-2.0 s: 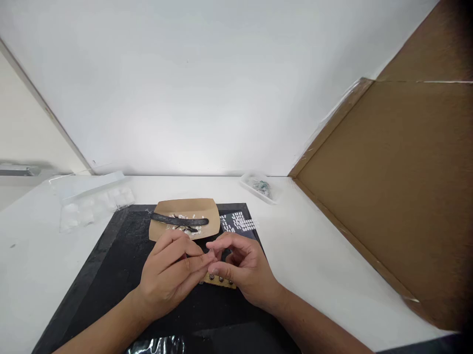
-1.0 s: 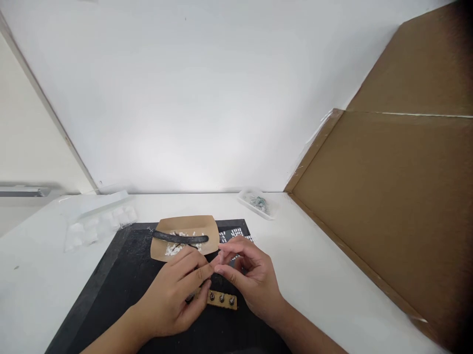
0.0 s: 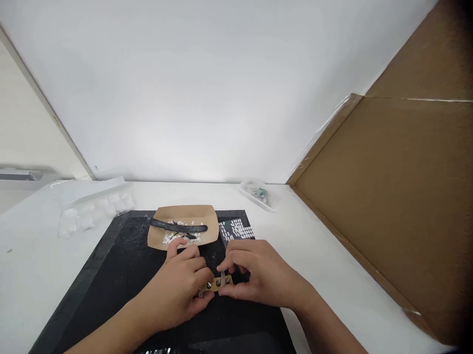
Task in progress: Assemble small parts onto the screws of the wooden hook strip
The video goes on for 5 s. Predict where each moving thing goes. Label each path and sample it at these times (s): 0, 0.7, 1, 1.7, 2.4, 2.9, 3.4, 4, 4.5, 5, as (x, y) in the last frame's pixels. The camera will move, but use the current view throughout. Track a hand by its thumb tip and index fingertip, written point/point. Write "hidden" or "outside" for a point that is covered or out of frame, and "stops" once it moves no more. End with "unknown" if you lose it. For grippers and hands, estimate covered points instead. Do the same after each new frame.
wooden strip with screws: (210, 285) (210, 285) (221, 282) (224, 283) (227, 280) (228, 279) (228, 279) (225, 280) (216, 282) (217, 282)
left hand: (212, 288)/(208, 286) (219, 309)/(213, 285) (220, 305)/(216, 291) (222, 296)/(221, 290) (224, 282)/(219, 290) (222, 288)/(224, 285) (227, 286)/(224, 284) (228, 288)/(220, 285) (229, 285)/(223, 275) (227, 288)/(223, 280)
right hand: (222, 289)/(223, 274) (223, 292)/(221, 281) (221, 292)/(222, 282) (224, 293)/(221, 261) (232, 244)/(229, 239) (233, 247)/(230, 242) (225, 253)/(225, 250) stops

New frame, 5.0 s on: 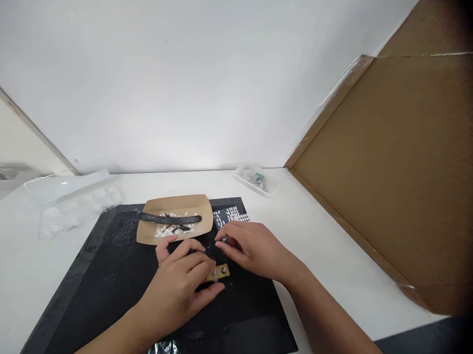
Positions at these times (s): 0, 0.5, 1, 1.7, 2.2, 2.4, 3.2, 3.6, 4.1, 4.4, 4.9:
black nail file: (170, 219) (170, 219) (170, 219) (170, 219) (170, 219) (170, 219) (170, 221) (171, 221) (173, 224) (172, 212) (181, 219)
clear sheet of white adhesive tabs: (231, 216) (231, 216) (231, 216) (231, 216) (226, 239) (226, 239) (233, 241) (237, 244) (238, 243) (240, 243) (225, 252)
left hand: (222, 278)/(217, 272) (218, 274)/(214, 269) (221, 282)/(212, 272) (182, 240)/(186, 249) (177, 235)/(186, 222) (181, 236)/(183, 223) (168, 222)/(170, 218) (172, 226)/(174, 220) (171, 225)/(174, 223) (168, 219)/(171, 216) (178, 224)/(185, 218)
right hand: (220, 244)/(220, 242) (225, 240)/(220, 242) (231, 231)/(221, 224) (232, 218)/(227, 221) (212, 219)/(210, 210) (212, 221)/(211, 214) (222, 225)/(218, 222) (228, 230)/(223, 225) (230, 231)/(229, 227) (231, 230)/(238, 230) (214, 221)/(217, 211)

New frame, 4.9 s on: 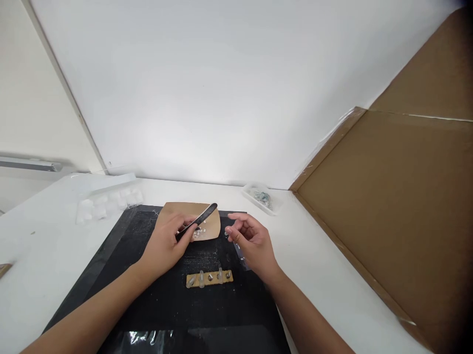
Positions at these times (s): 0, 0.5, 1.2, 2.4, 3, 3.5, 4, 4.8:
black nail file: (197, 222) (206, 232) (204, 233) (201, 231) (207, 231) (203, 226) stops
clear plastic nail tip: (227, 234) (217, 231) (212, 230) (215, 223) (219, 227) (223, 225) (209, 230) (214, 225)
left hand: (195, 225)/(200, 221) (206, 235)/(210, 232) (202, 236)/(207, 234) (202, 234)/(205, 233) (204, 238)/(206, 229) (200, 230)/(197, 249) stops
right hand: (227, 226)/(229, 219) (220, 231)/(221, 234) (214, 231)/(216, 239) (217, 224)/(219, 234) (222, 226)/(223, 233) (228, 226)/(228, 231) (214, 228)/(215, 235) (216, 227)/(217, 235)

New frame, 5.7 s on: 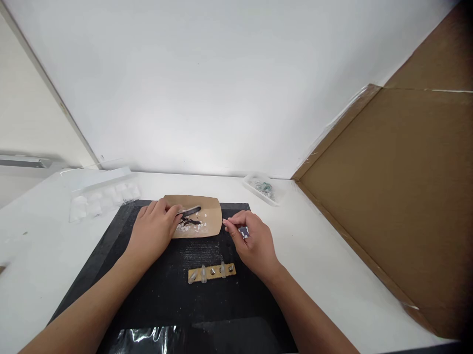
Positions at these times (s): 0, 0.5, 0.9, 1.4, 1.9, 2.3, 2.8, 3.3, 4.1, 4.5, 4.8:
clear plastic nail tip: (224, 221) (214, 232) (216, 239) (219, 245) (220, 247) (217, 247) (217, 249) (217, 250) (235, 266) stops
left hand: (179, 214)/(179, 208) (209, 232)/(218, 232) (214, 238)/(218, 237) (216, 245)/(216, 239) (220, 246)/(220, 244) (217, 242)/(210, 235) (218, 243)/(206, 234) (219, 246)/(206, 236) (218, 265)/(221, 266) stops
right hand: (228, 221)/(231, 227) (218, 232)/(226, 238) (217, 240)/(229, 245) (216, 249)/(230, 260) (208, 257)/(226, 250) (209, 256)/(219, 239) (208, 259)/(221, 246) (212, 264)/(218, 244) (229, 284)/(240, 263) stops

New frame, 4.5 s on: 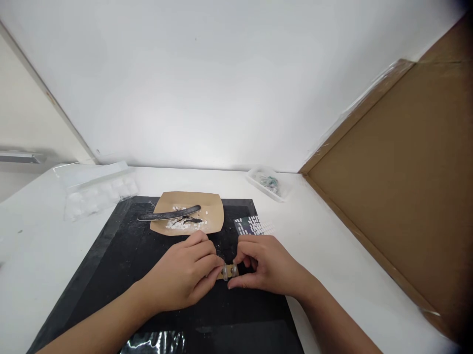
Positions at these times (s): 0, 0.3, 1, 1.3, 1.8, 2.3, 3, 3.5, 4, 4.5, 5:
clear plastic nail tip: (234, 270) (235, 270) hidden hidden hidden hidden (236, 269) (235, 269) (235, 268) (234, 269) (241, 244)
left hand: (219, 269)/(224, 268) (218, 270)/(224, 269) (228, 287)/(239, 270) (234, 284)/(232, 279) (235, 280)/(237, 272) (234, 276)/(237, 267) (228, 275)/(235, 256) (224, 273)/(230, 261) (224, 274)/(230, 260) (225, 272)/(227, 266) (233, 286)/(228, 264)
right hand: (228, 290)/(240, 266) (229, 287)/(241, 265) (228, 285)/(241, 264) (234, 292)/(240, 259) (239, 280)/(240, 260) (236, 283)/(238, 264) (232, 282)/(239, 266) (233, 279)/(239, 269) (233, 282)/(235, 262) (237, 280)/(236, 266) (243, 253)/(241, 241)

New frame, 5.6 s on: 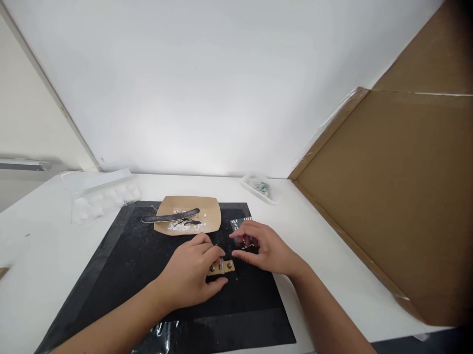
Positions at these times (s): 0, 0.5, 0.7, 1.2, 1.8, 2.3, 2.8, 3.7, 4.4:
clear plastic nail tip: (222, 265) (222, 267) (223, 268) (223, 265) hidden hidden (223, 253) (223, 257) (220, 263)
left hand: (222, 278)/(224, 259) (214, 273)/(212, 266) (215, 271)/(213, 270) (217, 272)/(214, 271) (216, 273)/(213, 269) (209, 237)/(203, 247) (183, 211)/(191, 221) (179, 216)/(164, 196) (203, 270)/(199, 257)
right hand: (234, 253)/(232, 240) (223, 277)/(224, 261) (223, 274)/(225, 262) (224, 274)/(224, 264) (225, 257)/(226, 261) (234, 243)/(229, 240) (233, 234)/(236, 240) (225, 283)/(225, 259) (223, 272)/(221, 261)

